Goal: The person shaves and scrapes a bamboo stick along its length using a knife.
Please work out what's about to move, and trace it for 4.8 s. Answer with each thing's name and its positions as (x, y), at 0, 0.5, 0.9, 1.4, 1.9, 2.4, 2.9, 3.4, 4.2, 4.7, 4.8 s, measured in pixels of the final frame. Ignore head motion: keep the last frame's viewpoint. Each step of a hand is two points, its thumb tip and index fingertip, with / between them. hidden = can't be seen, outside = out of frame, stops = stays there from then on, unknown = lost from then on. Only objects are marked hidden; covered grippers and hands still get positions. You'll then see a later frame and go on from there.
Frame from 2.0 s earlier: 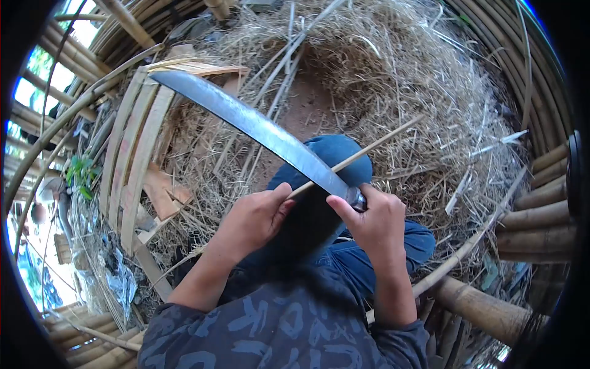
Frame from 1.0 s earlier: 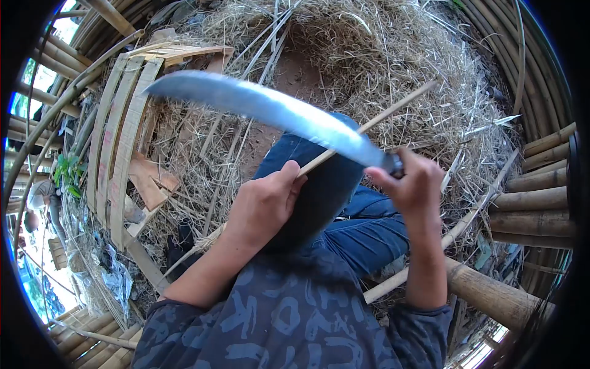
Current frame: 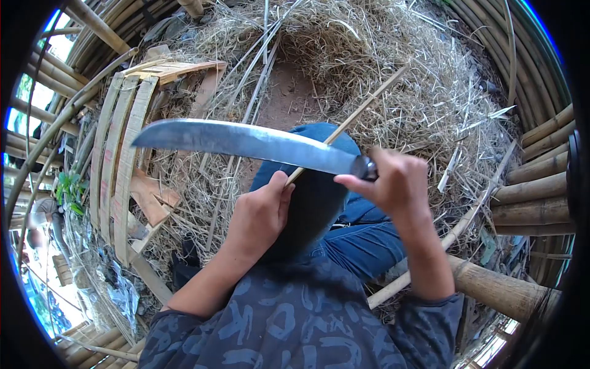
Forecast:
long curved machete: (267, 144) (286, 125) (361, 42) (391, 31) (402, 145) (399, 161) (394, 138) (240, 158) (296, 64) (293, 66) (306, 37)
flat bamboo stick: (341, 129) (340, 125) (324, 131) (329, 134) (319, 117) (313, 116) (300, 128) (308, 128) (308, 131) (310, 133) (314, 131)
left hand: (290, 186)/(282, 187) (291, 183)/(285, 183) (285, 182)/(279, 183) (281, 188)/(273, 191) (281, 173)/(271, 184) (279, 183)/(270, 215) (275, 186)/(266, 228) (287, 184)/(277, 226) (287, 190)/(280, 227) stops
right hand: (341, 176)/(383, 169) (361, 157)/(396, 155) (403, 128)/(417, 143) (421, 105)/(426, 129) (399, 188)/(384, 209) (396, 191)/(378, 209) (390, 189)/(373, 205) (313, 185)/(357, 173) (361, 118)/(394, 121) (363, 109)/(393, 112) (373, 100)/(402, 110)

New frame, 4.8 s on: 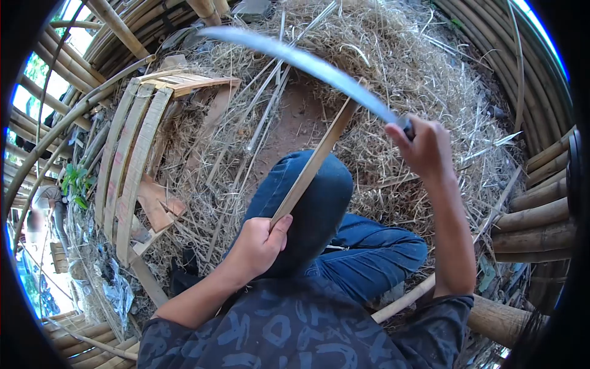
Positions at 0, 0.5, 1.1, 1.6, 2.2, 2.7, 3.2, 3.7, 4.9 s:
long curved machete: (315, 67) (337, 57) (254, 195) (285, 107) (363, 67) (366, 127) (324, 105) (255, 184) (406, 109)
left hand: (290, 215)/(280, 248) (289, 215)/(279, 250) (292, 215)/(280, 248) (290, 215)/(279, 245) (287, 220)/(277, 247) (289, 216)/(282, 249) (290, 212)/(296, 247) (289, 215)/(284, 246) (297, 216)/(293, 247)
right hand: (375, 134)/(403, 143) (381, 126)/(408, 141) (318, 210)/(363, 190) (350, 161)/(384, 163) (398, 127)/(424, 140) (385, 168)/(389, 188) (362, 195)/(379, 194) (327, 201)/(371, 180) (407, 161)/(401, 183)

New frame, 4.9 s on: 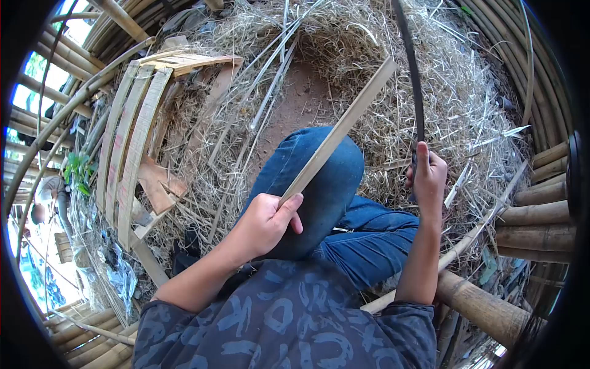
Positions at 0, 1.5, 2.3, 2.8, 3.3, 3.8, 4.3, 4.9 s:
long curved machete: (417, 88) (296, 148) (328, 110) (274, 130) (363, 94) (307, 84) (383, 80) (378, 34)
flat bamboo stick: (332, 141) (327, 142) (318, 145) (316, 149) (323, 148) (319, 142) (328, 156) (320, 142)
left hand: (300, 196)/(295, 229) (291, 201)/(281, 219) (288, 199)/(279, 223) (287, 201)/(277, 224) (293, 200)/(282, 224) (290, 200)/(277, 225) (294, 202)/(282, 226) (288, 200)/(275, 227)
right hand: (417, 142)/(410, 165) (379, 178)/(415, 158) (402, 149)/(437, 143) (360, 143)/(405, 130) (429, 136)/(457, 132) (386, 120)/(424, 113) (445, 126)/(471, 124) (433, 94)/(454, 108)

